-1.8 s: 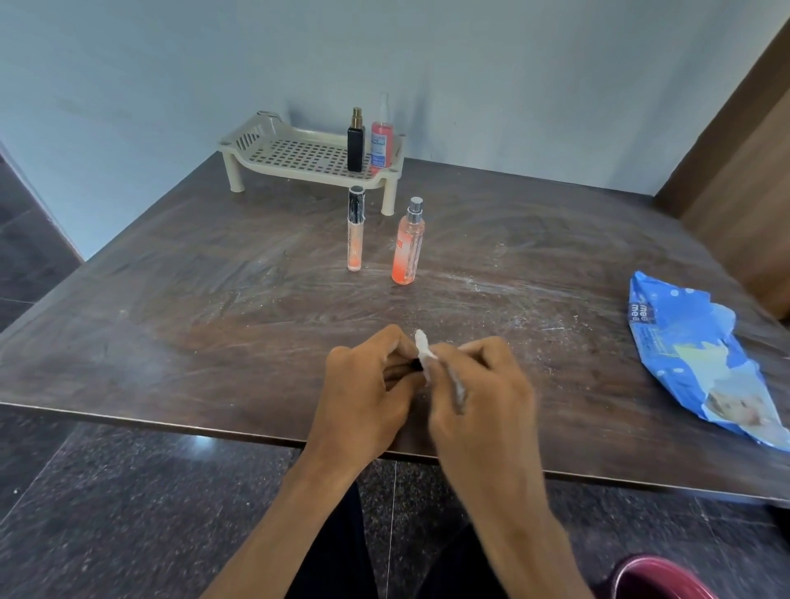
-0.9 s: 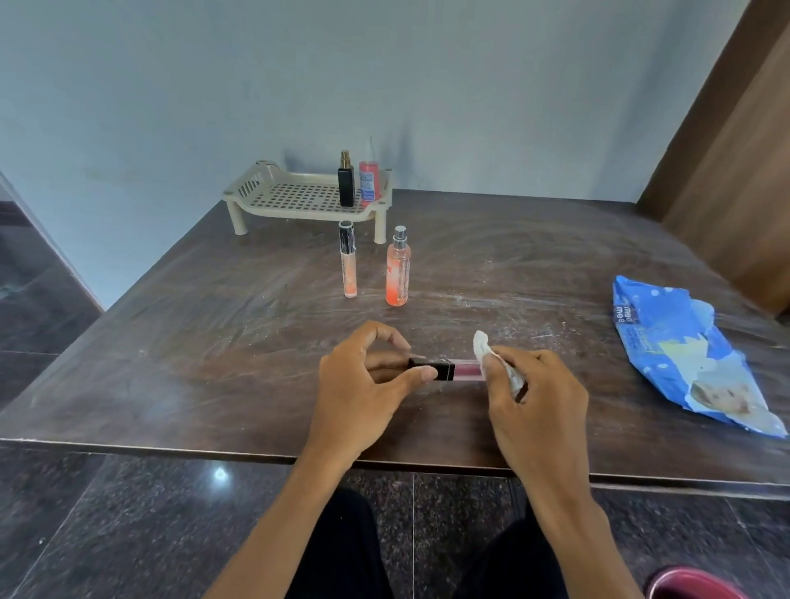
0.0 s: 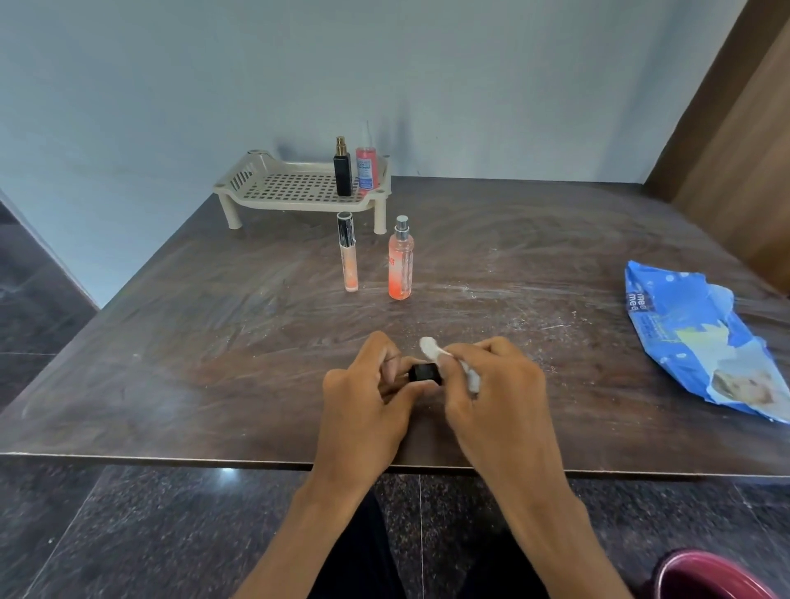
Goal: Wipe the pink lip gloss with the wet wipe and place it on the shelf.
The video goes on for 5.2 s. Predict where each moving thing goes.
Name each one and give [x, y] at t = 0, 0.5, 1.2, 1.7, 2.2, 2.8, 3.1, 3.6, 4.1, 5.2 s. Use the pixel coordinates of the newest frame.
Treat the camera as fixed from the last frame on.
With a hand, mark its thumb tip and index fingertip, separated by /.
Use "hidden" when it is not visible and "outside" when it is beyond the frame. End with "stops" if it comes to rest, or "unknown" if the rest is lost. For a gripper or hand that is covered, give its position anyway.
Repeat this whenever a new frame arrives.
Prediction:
pink lip gloss with black cap: [434, 373] hidden hidden [449, 370] [436, 373] [429, 374] [423, 376] [441, 372] [458, 367] [454, 358]
white wet wipe: [447, 358] [420, 359] [424, 360] [462, 352] [444, 353] [438, 349] [426, 344] [409, 353] [509, 331] [487, 342]
left hand: [425, 378]/[384, 386] [417, 375]/[386, 392] [422, 377]/[383, 394] [438, 377]/[379, 390] [428, 381]/[377, 392] [429, 381]/[381, 393] [428, 376]/[378, 393] [418, 373]/[380, 393] [434, 388]/[419, 362] [430, 349]/[412, 332]
right hand: [446, 353]/[439, 348] [420, 353]/[412, 362] [423, 353]/[415, 360] [459, 343]/[454, 345] [447, 338]/[439, 353] [437, 339]/[433, 355] [428, 341]/[421, 364] [414, 350]/[403, 356] [516, 325]/[515, 312] [486, 340]/[481, 325]

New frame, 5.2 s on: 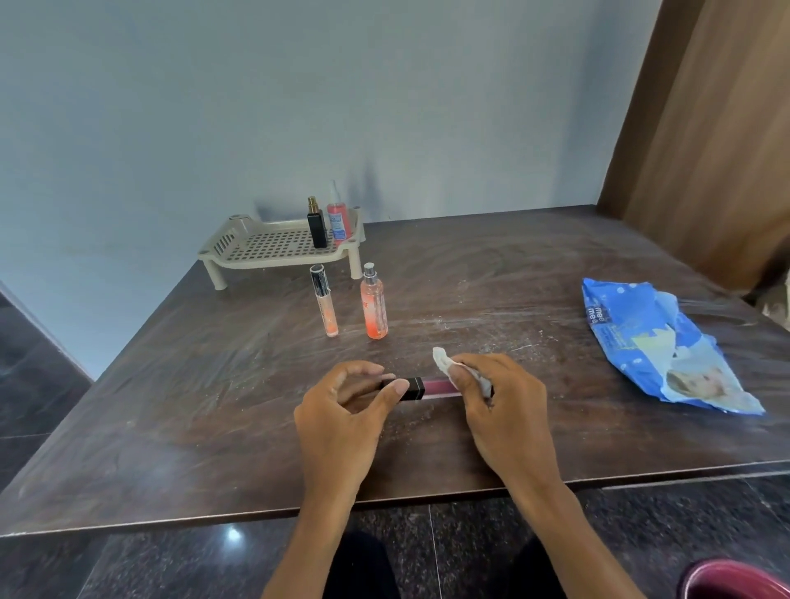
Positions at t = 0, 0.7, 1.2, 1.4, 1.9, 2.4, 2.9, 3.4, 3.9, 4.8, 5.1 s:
pink lip gloss with black cap: [427, 388] [436, 395] [405, 400] [414, 401] [401, 402] [411, 400] [420, 398] [430, 395] [420, 397] [403, 399] [428, 394]
white wet wipe: [457, 369] [467, 370] [407, 377] [416, 377] [398, 382] [386, 390] [379, 389] [453, 366] [376, 386] [400, 379] [461, 365]
left hand: [404, 382]/[386, 369] [414, 408]/[399, 377] [411, 408]/[410, 382] [413, 410]/[411, 385] [413, 408]/[408, 378] [405, 405]/[412, 388] [400, 406]/[409, 396] [425, 412]/[411, 391] [399, 404]/[410, 397] [410, 404]/[416, 389] [409, 404]/[406, 383]
right hand: [455, 367]/[449, 354] [468, 368]/[462, 357] [413, 374]/[405, 366] [420, 378]/[415, 363] [410, 386]/[405, 368] [402, 400]/[388, 377] [390, 397]/[381, 376] [465, 371]/[460, 357] [389, 388]/[380, 371] [415, 382]/[406, 366] [466, 364]/[459, 355]

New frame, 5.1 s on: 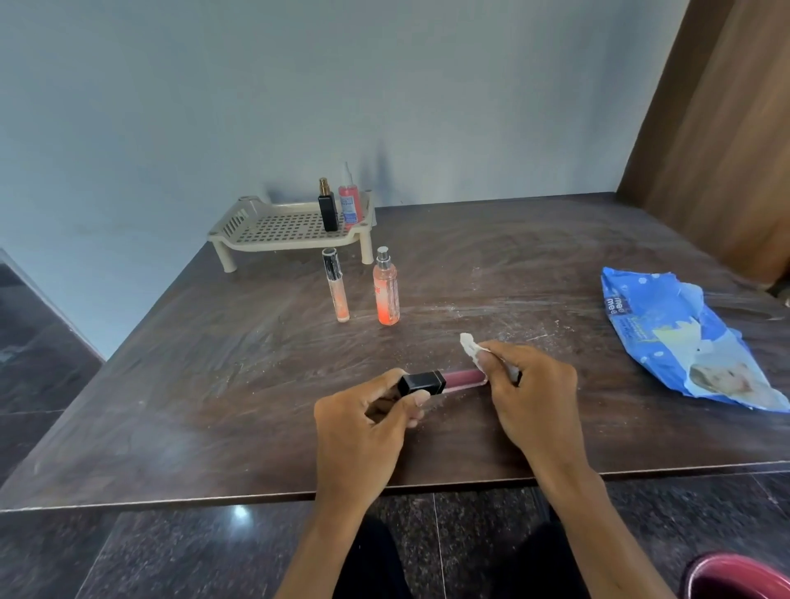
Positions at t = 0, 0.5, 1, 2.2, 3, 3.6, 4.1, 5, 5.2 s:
pink lip gloss with black cap: [443, 382] [442, 378] [439, 378] [435, 381] [433, 382] [437, 380] [429, 385] stops
white wet wipe: [476, 353] [468, 362] [479, 364] [449, 361] [467, 378] [464, 377] [457, 373] [447, 362] [452, 380]
left hand: [424, 391]/[421, 370] [414, 364]/[413, 358] [416, 392]/[405, 364] [422, 399]/[383, 398] [426, 398]/[410, 374] [424, 398]/[411, 374] stops
right hand: [482, 352]/[475, 343] [471, 362]/[465, 350] [478, 361]/[473, 353] [461, 363]/[453, 358] [457, 371]/[440, 352] [466, 401]/[458, 397] [475, 404]/[459, 393] [462, 374]/[445, 377] [468, 402]/[449, 400]

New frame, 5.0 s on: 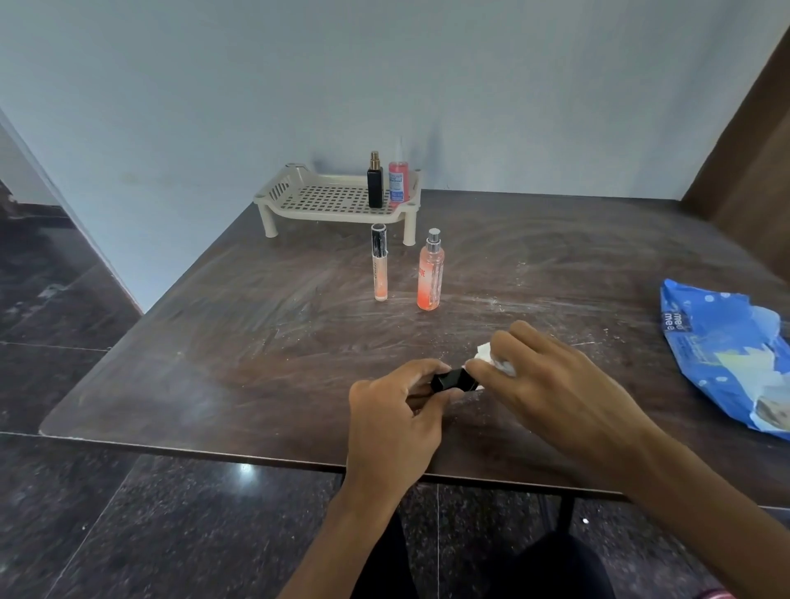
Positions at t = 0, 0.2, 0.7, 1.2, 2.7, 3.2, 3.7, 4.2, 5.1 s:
pink lip gloss with black cap: [465, 379] [468, 374] [480, 375] [473, 376] [478, 374] [475, 374] [476, 371] [464, 373] [457, 360]
white wet wipe: [490, 357] [492, 376] [534, 351] [487, 362] [514, 359] [495, 355] [509, 351] [468, 361] [518, 358]
left hand: [458, 390]/[451, 365] [456, 387]/[449, 363] [454, 389]/[452, 366] [453, 390]/[455, 364] [455, 387]/[420, 382] [456, 387]/[419, 388] [457, 358]/[453, 359] [454, 381]/[423, 370] [422, 365]/[414, 341]
right hand: [506, 372]/[485, 372] [507, 401]/[487, 396] [541, 348]/[531, 334] [484, 363]/[481, 353] [521, 360]/[515, 356] [499, 359]/[492, 354] [519, 356]/[516, 358] [477, 366]/[470, 360] [527, 350]/[515, 337]

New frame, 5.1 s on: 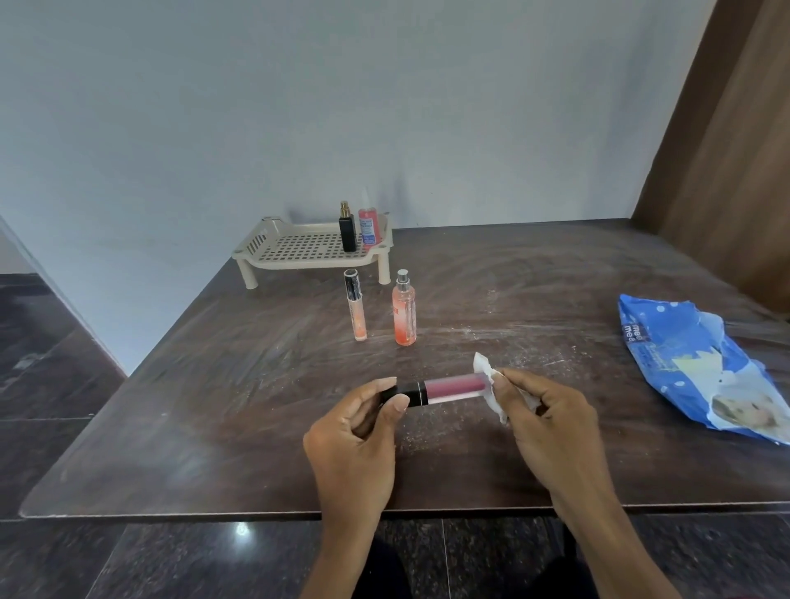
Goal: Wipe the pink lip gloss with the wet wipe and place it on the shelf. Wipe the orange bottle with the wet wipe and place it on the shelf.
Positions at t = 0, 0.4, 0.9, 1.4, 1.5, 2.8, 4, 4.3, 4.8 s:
pink lip gloss with black cap: [433, 392] [387, 346] [295, 201] hidden hidden [327, 221] stops
white wet wipe: [489, 384] [493, 369] [475, 371] hidden hidden hidden [515, 347] [514, 377] [406, 391]
orange spray bottle with silver top: [404, 309] [404, 309] [404, 309] [404, 309] [404, 309] [404, 309] [431, 339] [449, 394] [449, 396]
left hand: [401, 400]/[391, 378] [356, 365]/[336, 337] [288, 187]/[283, 172] unknown
right hand: [496, 375]/[483, 364] [502, 363]/[499, 353] [474, 369]/[470, 363] unknown

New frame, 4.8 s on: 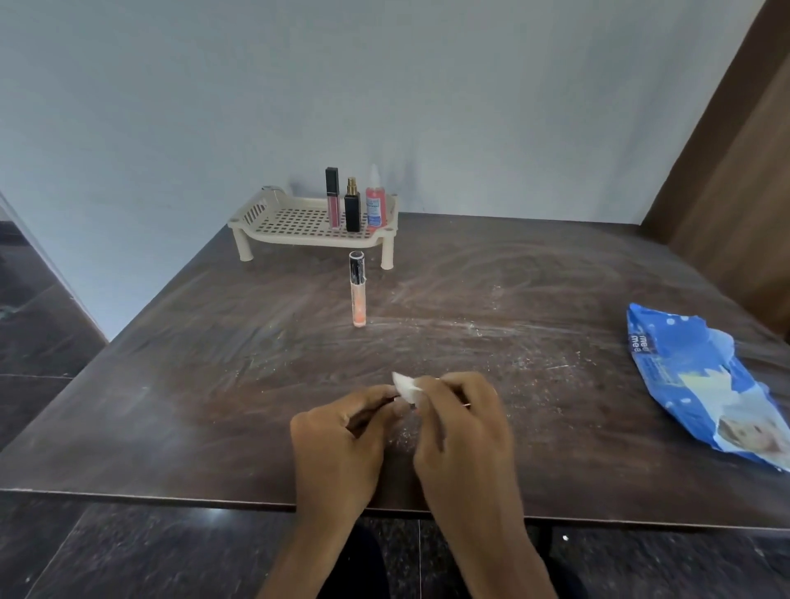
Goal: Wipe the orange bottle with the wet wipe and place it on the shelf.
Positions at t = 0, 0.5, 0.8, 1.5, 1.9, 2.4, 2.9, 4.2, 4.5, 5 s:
white wet wipe: [409, 388] [412, 388] [489, 377] [490, 386] [457, 388] [453, 385] [488, 386] [474, 383] [413, 390] [490, 384]
left hand: [402, 406]/[404, 389] [409, 408]/[410, 387] [410, 405]/[406, 385] [420, 393]/[417, 370] [420, 401]/[419, 384] [419, 402]/[420, 389] [414, 402]/[416, 386] [418, 404]/[417, 392] [416, 406]/[417, 390] [436, 393]/[429, 375]
right hand: [430, 396]/[420, 386] [427, 399]/[420, 384] [495, 374]/[489, 364] [494, 386]/[486, 375] [464, 390]/[457, 381] [464, 395]/[456, 382] [501, 391]/[493, 384] [480, 392]/[473, 371] [428, 398]/[418, 383] [491, 381]/[480, 361]

